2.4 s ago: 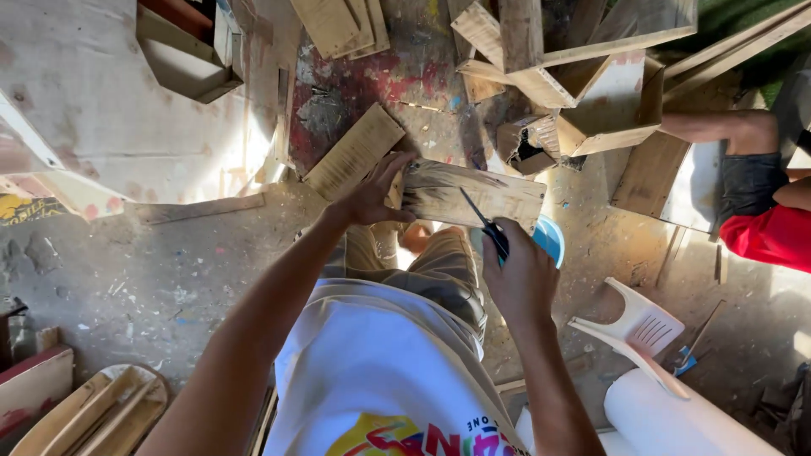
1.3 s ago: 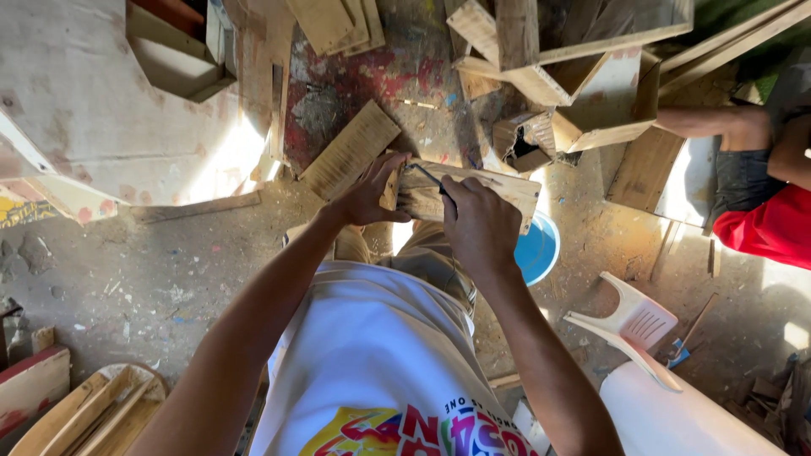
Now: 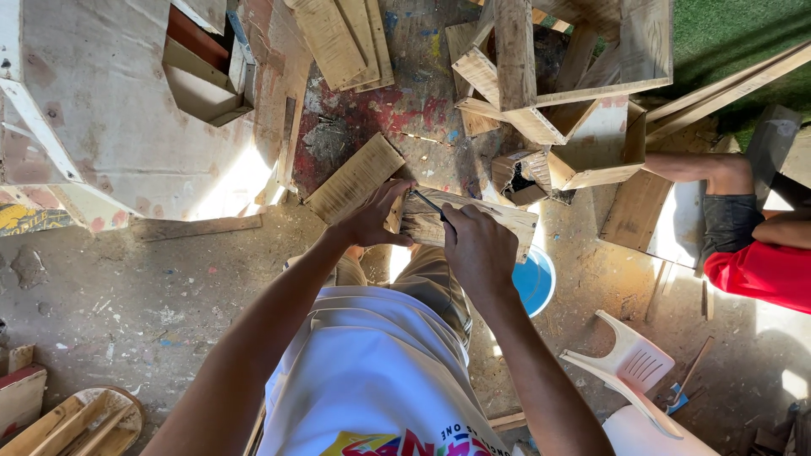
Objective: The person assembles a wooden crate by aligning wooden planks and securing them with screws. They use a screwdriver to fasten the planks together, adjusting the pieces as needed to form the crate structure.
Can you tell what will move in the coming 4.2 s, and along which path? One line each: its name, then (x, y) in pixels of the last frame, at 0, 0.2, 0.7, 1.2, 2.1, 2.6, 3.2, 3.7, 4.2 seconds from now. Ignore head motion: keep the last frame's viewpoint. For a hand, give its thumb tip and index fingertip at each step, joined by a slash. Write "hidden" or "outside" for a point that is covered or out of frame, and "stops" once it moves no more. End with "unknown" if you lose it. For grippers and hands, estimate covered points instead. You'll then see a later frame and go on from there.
black-handled screwdriver: (444, 215) (442, 215) (444, 210) (442, 205) (446, 203) stops
joined wooden planks: (459, 220) (457, 222) (439, 225) stops
right hand: (447, 224)/(443, 206) (447, 226)/(442, 209) (450, 220)/(445, 212) (441, 210)/(440, 200) (449, 210)/(446, 199) stops

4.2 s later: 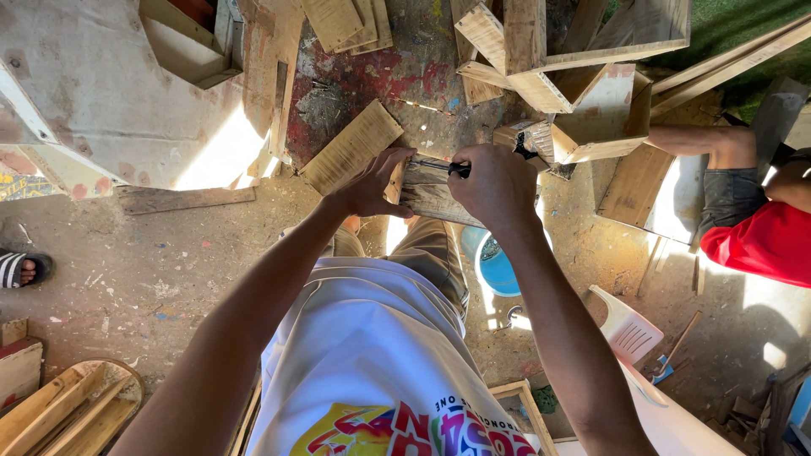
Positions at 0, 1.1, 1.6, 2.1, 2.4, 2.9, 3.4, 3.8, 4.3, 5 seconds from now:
right hand: (454, 174)/(453, 165) (441, 178)/(444, 180) (446, 176)/(450, 178) (446, 173)/(449, 180) (447, 177)/(447, 169) (447, 176)/(446, 163) (446, 175)/(446, 167) (440, 176)/(440, 166) (444, 175)/(445, 166) (448, 176)/(448, 166)

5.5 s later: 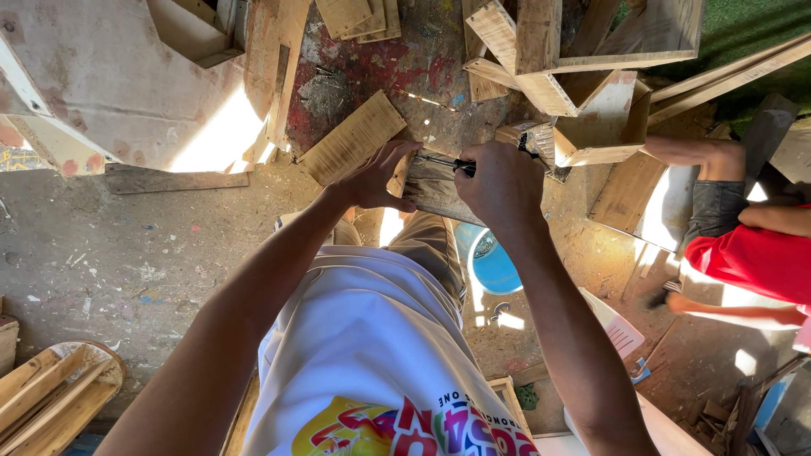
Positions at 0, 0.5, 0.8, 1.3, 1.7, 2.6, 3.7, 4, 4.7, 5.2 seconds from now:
black-handled screwdriver: (461, 165) (463, 161) (464, 162) (448, 164) (443, 158) (440, 156) (435, 156) (437, 162) (443, 161) (437, 165)
left hand: (420, 212)/(424, 144) (420, 211)/(424, 145) (419, 211)/(424, 145) (418, 212)/(422, 143) (418, 211)/(420, 141) (418, 212)/(418, 142) (416, 212)/(415, 140) (414, 211)/(416, 141) (410, 197)/(413, 139) (411, 198)/(416, 134)
right hand: (460, 172)/(460, 159) (460, 166)/(462, 155) (462, 165)/(462, 157) (450, 172)/(453, 158) (439, 157)/(447, 149) (438, 149)/(451, 150) (441, 159)/(448, 142) (447, 173)/(452, 151) (439, 168)/(455, 142) (438, 171)/(449, 153)

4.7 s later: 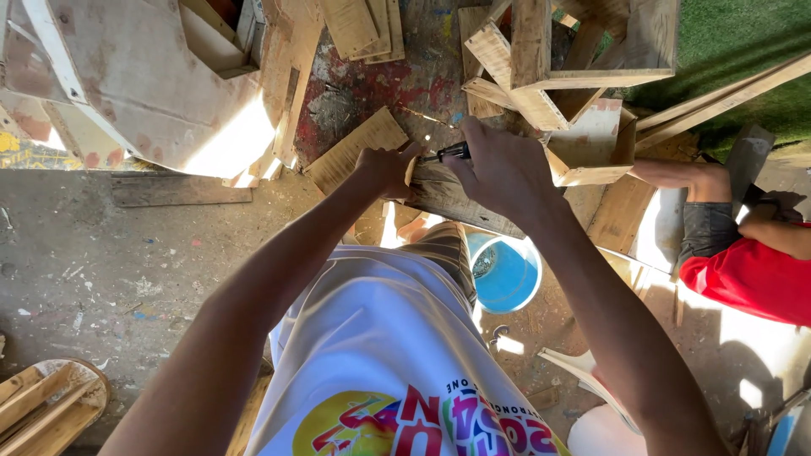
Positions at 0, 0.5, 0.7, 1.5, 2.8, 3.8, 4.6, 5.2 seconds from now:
right hand: (448, 157)/(462, 135) (446, 161)/(456, 146) (447, 166)/(456, 139) (448, 172)/(453, 155) (427, 145)/(438, 149) (449, 152)/(458, 129) (456, 166)/(459, 140) (443, 143)/(466, 135)

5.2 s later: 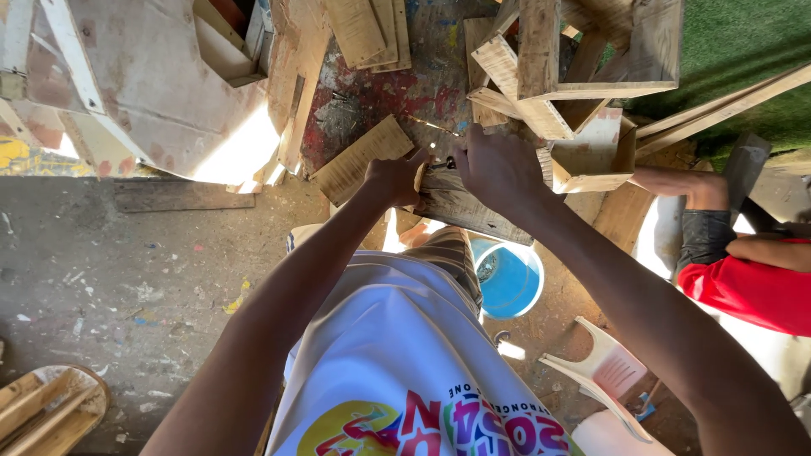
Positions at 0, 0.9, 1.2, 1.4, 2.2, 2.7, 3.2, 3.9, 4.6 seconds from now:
joined wooden planks: (466, 203) (467, 205) (470, 206) (466, 205) (466, 206) (448, 204) (463, 205) stops
left hand: (424, 210)/(425, 164) (437, 186)/(441, 150) (436, 186)/(440, 154) stops
right hand: (453, 155)/(475, 148) (458, 177)/(461, 159) (468, 171)/(474, 151) (466, 173)/(473, 160) (464, 163)/(475, 159) (442, 156)/(463, 133) (456, 155)/(477, 134) (460, 172)/(471, 159) (463, 173)/(471, 168)

